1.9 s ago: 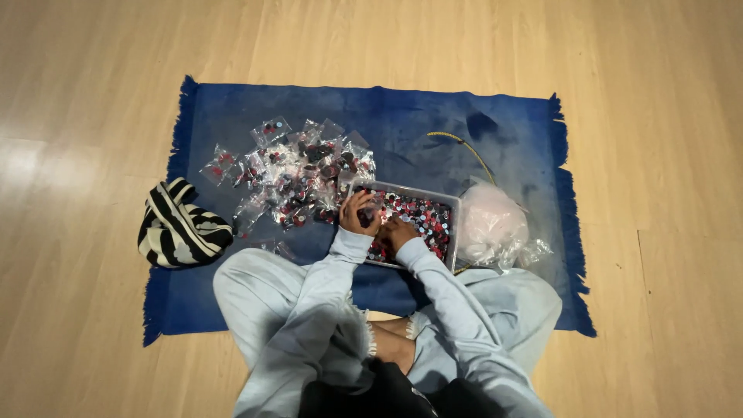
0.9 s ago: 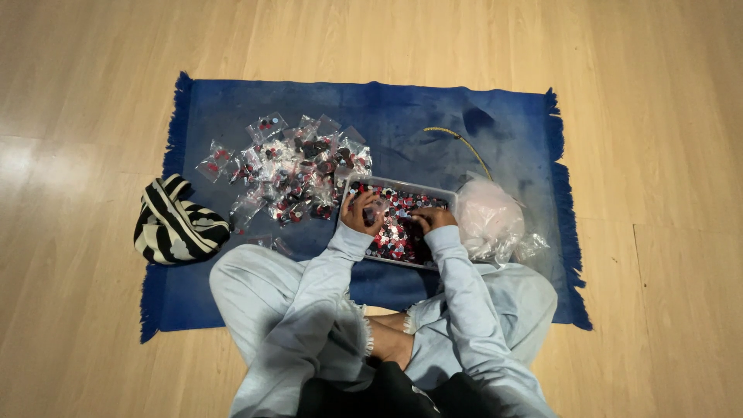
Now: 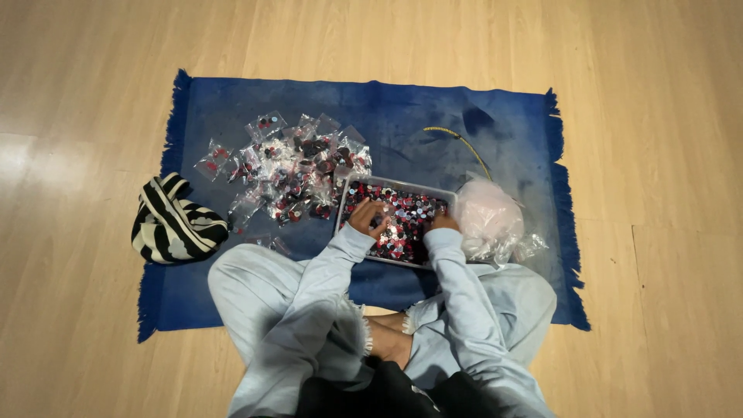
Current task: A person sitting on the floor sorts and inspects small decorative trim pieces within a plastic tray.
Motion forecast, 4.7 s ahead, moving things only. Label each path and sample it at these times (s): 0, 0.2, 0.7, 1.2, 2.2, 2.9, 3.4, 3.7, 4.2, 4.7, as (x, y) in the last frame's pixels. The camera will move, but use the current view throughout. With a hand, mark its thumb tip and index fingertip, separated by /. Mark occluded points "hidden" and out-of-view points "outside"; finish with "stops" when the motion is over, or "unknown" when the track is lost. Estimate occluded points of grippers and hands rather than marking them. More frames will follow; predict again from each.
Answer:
small clear plastic bag of buttons: (380, 217) (379, 217) (376, 216) (384, 215) (379, 214) (383, 216) (371, 211) (366, 210) (368, 211) (382, 215)
left hand: (389, 217)/(384, 213) (388, 214)/(382, 207) (385, 212)/(380, 200) (390, 220)/(385, 202) (388, 212)/(383, 204) (392, 218)/(387, 203) (380, 206)/(374, 195) (376, 205)/(366, 192) (380, 209)/(369, 193) (390, 219)/(386, 202)
right hand: (429, 222)/(436, 212) (416, 232)/(425, 236) (398, 217)/(396, 214) (406, 207)/(409, 205) (387, 230)/(389, 218) (404, 207)/(408, 205) (392, 211)/(394, 201) (368, 248)/(369, 236) (407, 227)/(406, 225) (403, 210)/(406, 207)

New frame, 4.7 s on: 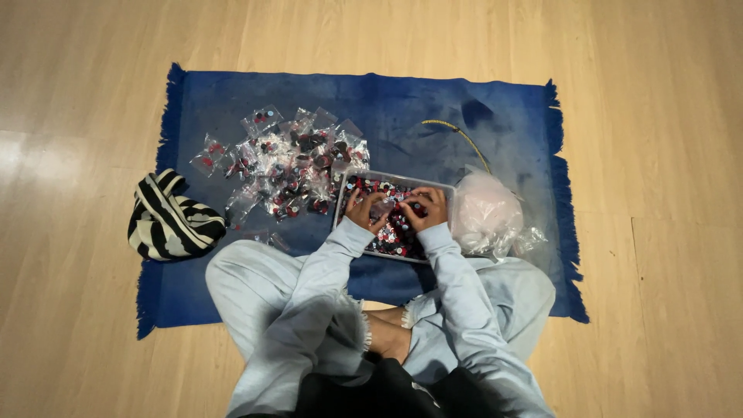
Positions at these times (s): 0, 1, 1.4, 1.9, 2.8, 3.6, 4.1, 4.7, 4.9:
small clear plastic bag of buttons: (380, 209) (375, 210) (372, 206) (371, 208) (382, 212) (365, 205) (364, 205) (385, 213) (384, 212)
left hand: (388, 213)/(383, 196) (385, 207)/(381, 206) (380, 203)/(374, 192) (381, 203)/(376, 194) (391, 215)/(385, 194) (375, 199)/(364, 184) (376, 201)/(364, 186) (391, 217)/(389, 199) (391, 214)/(390, 203)
right hand: (400, 203)/(404, 201) (394, 232)/(409, 223) (398, 210)/(407, 189) (393, 226)/(399, 219) (395, 207)/(394, 206) (382, 218)/(382, 200) (397, 224)/(398, 221) (397, 206)/(398, 204) (395, 209)/(396, 207)

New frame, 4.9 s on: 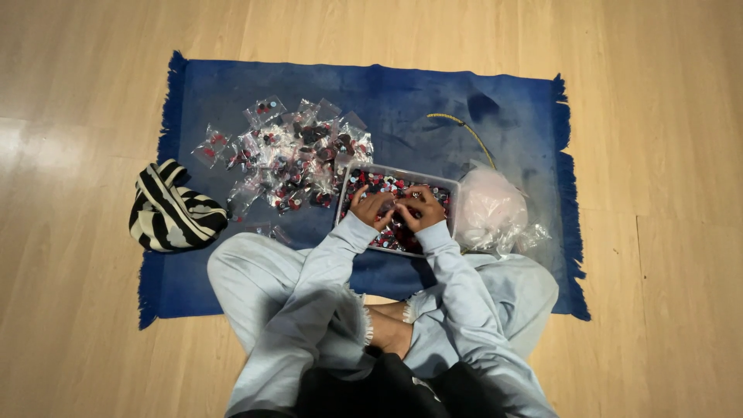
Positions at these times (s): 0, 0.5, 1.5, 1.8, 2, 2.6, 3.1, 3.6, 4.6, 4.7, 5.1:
small clear plastic bag of buttons: (387, 207) (375, 202) (374, 200) (384, 206) (373, 199) (369, 201) (387, 207) (365, 196) (385, 206) (384, 205) (369, 200)
left hand: (393, 209)/(392, 198) (384, 200)/(380, 190) (383, 197)/(373, 184) (393, 206)/(388, 191) (383, 199)/(375, 184) (381, 198)/(369, 183) (396, 211)/(392, 194) (375, 193)/(364, 180) (394, 210)/(388, 190) (393, 210)/(389, 190) (379, 195)/(377, 191)
right hand: (397, 204)/(398, 202) (399, 209)/(415, 185) (416, 206)/(416, 201) (395, 203)/(397, 199) (409, 199)/(413, 190) (402, 213)/(399, 210) (396, 203)/(400, 202) (368, 234)/(368, 220) (398, 201)/(401, 199) (395, 203)/(397, 201) (414, 210)/(417, 211)

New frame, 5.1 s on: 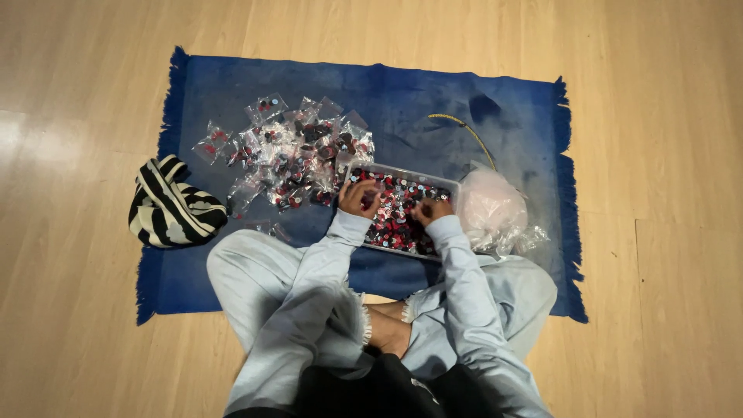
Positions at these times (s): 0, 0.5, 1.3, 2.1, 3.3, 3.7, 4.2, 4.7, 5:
small clear plastic bag of buttons: (369, 197) (363, 196) (365, 196) (385, 208) (367, 197) (382, 202) stops
left hand: (379, 193)/(377, 189) (373, 190)/(367, 182) (376, 191)/(368, 183) (395, 213)/(393, 194) (376, 192)/(368, 183) (389, 203)/(386, 190) stops
right hand: (413, 209)/(417, 210) (387, 227)/(385, 224) (410, 209)/(410, 207) (392, 204)/(395, 202) (409, 210)/(412, 210) (406, 196)/(407, 193) (416, 191)/(414, 186) (396, 212)/(403, 196) (384, 224)/(386, 217)

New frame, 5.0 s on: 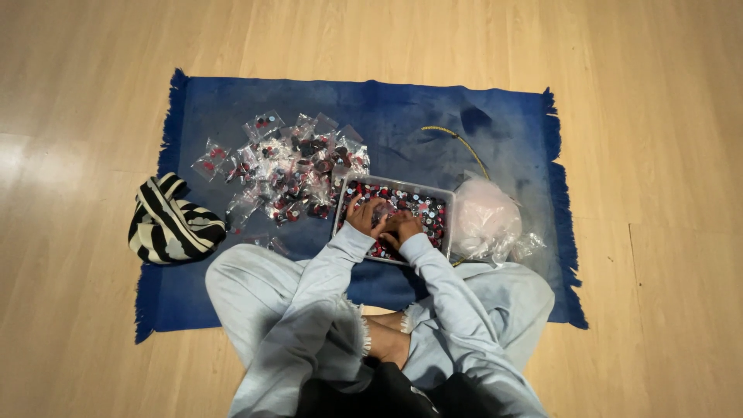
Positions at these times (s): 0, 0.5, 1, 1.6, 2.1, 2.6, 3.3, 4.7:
small clear plastic bag of buttons: (381, 215) (382, 214) (374, 211) (357, 208) (357, 207) (361, 209) (363, 208) (381, 217)
left hand: (386, 213)/(382, 201) (387, 215)/(383, 198) (379, 207)/(379, 197) (366, 202)/(362, 197) (367, 203)/(362, 194) (374, 206)/(364, 192) (374, 205)/(365, 191) (388, 219)/(386, 203)
right hand: (380, 235)/(382, 228) (394, 212)/(395, 209) (395, 206)/(395, 199) (360, 252)/(362, 241) (400, 235)/(402, 229) (403, 223)/(406, 221) (391, 207)/(395, 200) (391, 213)/(394, 210)

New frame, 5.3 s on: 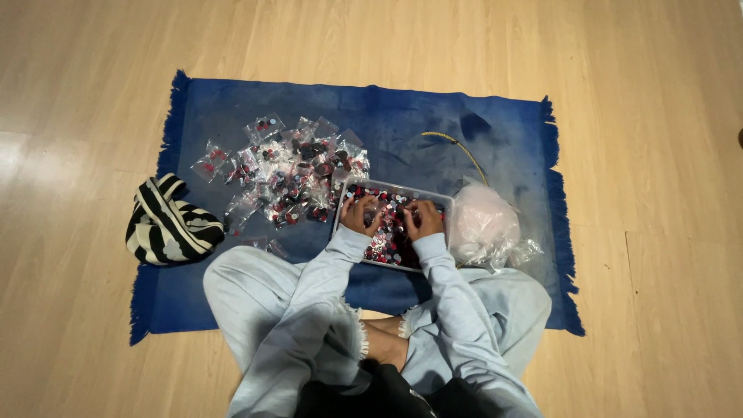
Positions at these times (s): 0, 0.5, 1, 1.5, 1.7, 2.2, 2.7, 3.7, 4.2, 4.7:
left hand: (381, 212)/(373, 196) (374, 208)/(366, 194) (379, 211)/(372, 197) (390, 224)/(390, 210) (383, 214)/(379, 201) (372, 206)/(366, 193) (375, 207)/(368, 194) (387, 216)/(383, 199) (373, 204)/(360, 188) (381, 212)/(373, 198)
right hand: (404, 210)/(407, 206) (398, 246)/(403, 241) (407, 220)/(407, 218) (392, 217)/(394, 214) (402, 211)/(400, 205) (380, 246)/(381, 233) (396, 221)/(397, 219) (405, 207)/(403, 201) (394, 228)/(399, 214) (390, 223)/(392, 220)

